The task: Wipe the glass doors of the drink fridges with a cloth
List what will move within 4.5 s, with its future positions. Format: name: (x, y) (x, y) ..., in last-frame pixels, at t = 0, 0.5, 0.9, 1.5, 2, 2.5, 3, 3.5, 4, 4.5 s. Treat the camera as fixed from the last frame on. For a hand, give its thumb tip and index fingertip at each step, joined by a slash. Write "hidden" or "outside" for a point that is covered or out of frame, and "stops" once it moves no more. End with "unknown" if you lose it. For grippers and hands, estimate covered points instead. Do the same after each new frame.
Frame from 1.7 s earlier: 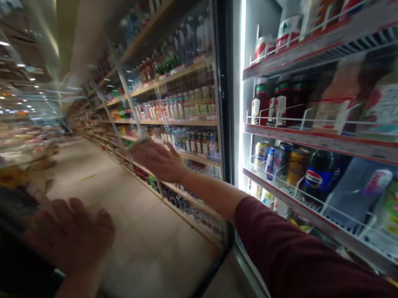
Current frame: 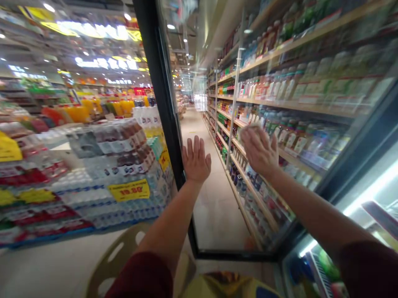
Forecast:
beige cleaning cloth: (252, 134) (268, 118) (288, 109) (263, 140) (250, 137) (292, 47) (242, 130) (237, 197) (238, 140) (287, 29)
glass fridge door: (246, 137) (247, 141) (250, 137) (255, 140) (253, 134) (253, 127) (253, 127) (254, 130) (255, 130) (256, 126)
left hand: (210, 154)/(202, 139) (210, 155)/(202, 140) (209, 155)/(201, 140) (209, 156)/(201, 140) (215, 143)/(205, 127) (219, 139)/(208, 119) stops
right hand: (246, 148)/(241, 135) (251, 145)/(250, 130) (264, 137)/(268, 118) (257, 149)/(253, 136) (249, 151)/(242, 140) (260, 92)/(264, 67) (244, 142)/(235, 128) (244, 194)/(231, 192) (244, 148)/(234, 135) (263, 74)/(258, 50)

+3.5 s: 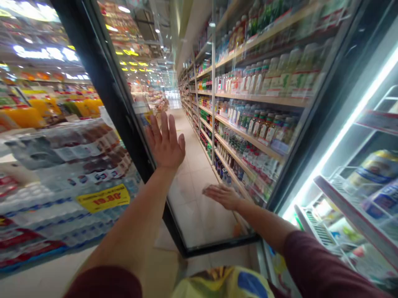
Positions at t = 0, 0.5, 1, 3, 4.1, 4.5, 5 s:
beige cleaning cloth: (211, 190) (204, 135) (227, 26) outside hidden hidden hidden
glass fridge door: (218, 124) (219, 124) (219, 121) hidden outside outside outside
right hand: (218, 186)/(206, 186) (211, 143)/(199, 130) (214, 70)/(207, 46) outside unknown

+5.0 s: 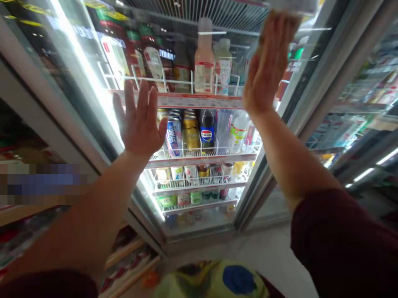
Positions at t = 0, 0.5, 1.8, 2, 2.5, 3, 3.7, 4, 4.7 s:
beige cleaning cloth: (278, 23) (211, 46) (179, 56) (179, 62) (208, 22) outside (189, 63) (209, 122) (193, 121)
left hand: (174, 122)/(154, 90) (170, 118)/(155, 90) (216, 100)/(191, 67) (199, 93)/(188, 68) (221, 86)/(223, 45) (238, 78)/(247, 30) (209, 118)/(207, 88) (209, 139)/(216, 120) (187, 133)/(186, 108)
right hand: (261, 62)/(269, 34) (212, 67)/(204, 36) (231, 86)/(223, 64) (247, 118)/(249, 100) (248, 121)/(248, 104) (254, 121)/(251, 104) (253, 119)/(261, 100) (256, 120)/(264, 99) (256, 120)/(265, 98)

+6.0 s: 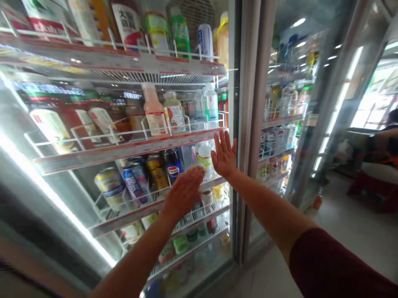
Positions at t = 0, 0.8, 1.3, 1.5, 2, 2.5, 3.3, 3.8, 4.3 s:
beige cleaning cloth: (195, 171) (92, 206) (39, 209) (71, 215) (113, 159) (102, 136) (124, 136) (161, 166) (170, 183)
left hand: (199, 191)/(204, 176) (128, 221)/(122, 208) (99, 223)/(67, 212) (109, 216)/(81, 203) (142, 188)/(130, 165) (146, 176)/(136, 152) (155, 175)/(153, 153) (165, 190)/(164, 170) (164, 196)/(170, 181)

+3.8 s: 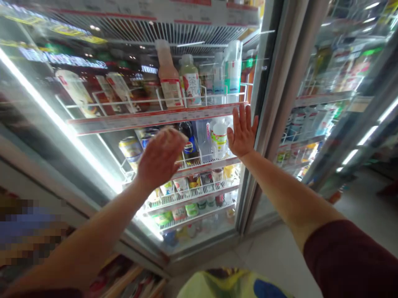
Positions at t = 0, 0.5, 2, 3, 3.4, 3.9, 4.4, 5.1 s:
beige cleaning cloth: (174, 137) (182, 155) (97, 119) (157, 141) (153, 133) (203, 152) (200, 148) (186, 131)
left hand: (177, 160)/(176, 141) (177, 166)/(182, 153) (146, 150)/(133, 127) (171, 162)/(169, 144) (175, 157)/(170, 139) (203, 166)/(207, 150) (203, 165)/(208, 149) (200, 156)/(199, 139)

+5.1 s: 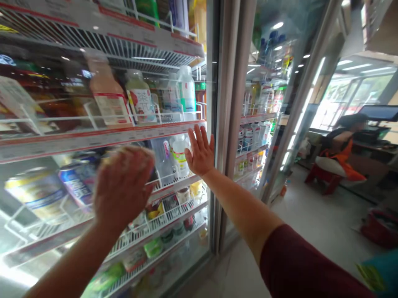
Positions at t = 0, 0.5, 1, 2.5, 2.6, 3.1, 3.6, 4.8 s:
beige cleaning cloth: (132, 157) (165, 186) (159, 188) outside outside (1, 250) (120, 219) (137, 171)
left hand: (153, 185)/(151, 165) (159, 197)/(165, 179) (160, 203)/(167, 186) (27, 245)/outside (45, 258)/outside (63, 243)/(13, 229) (122, 227)/(121, 207) (162, 195)/(157, 175)

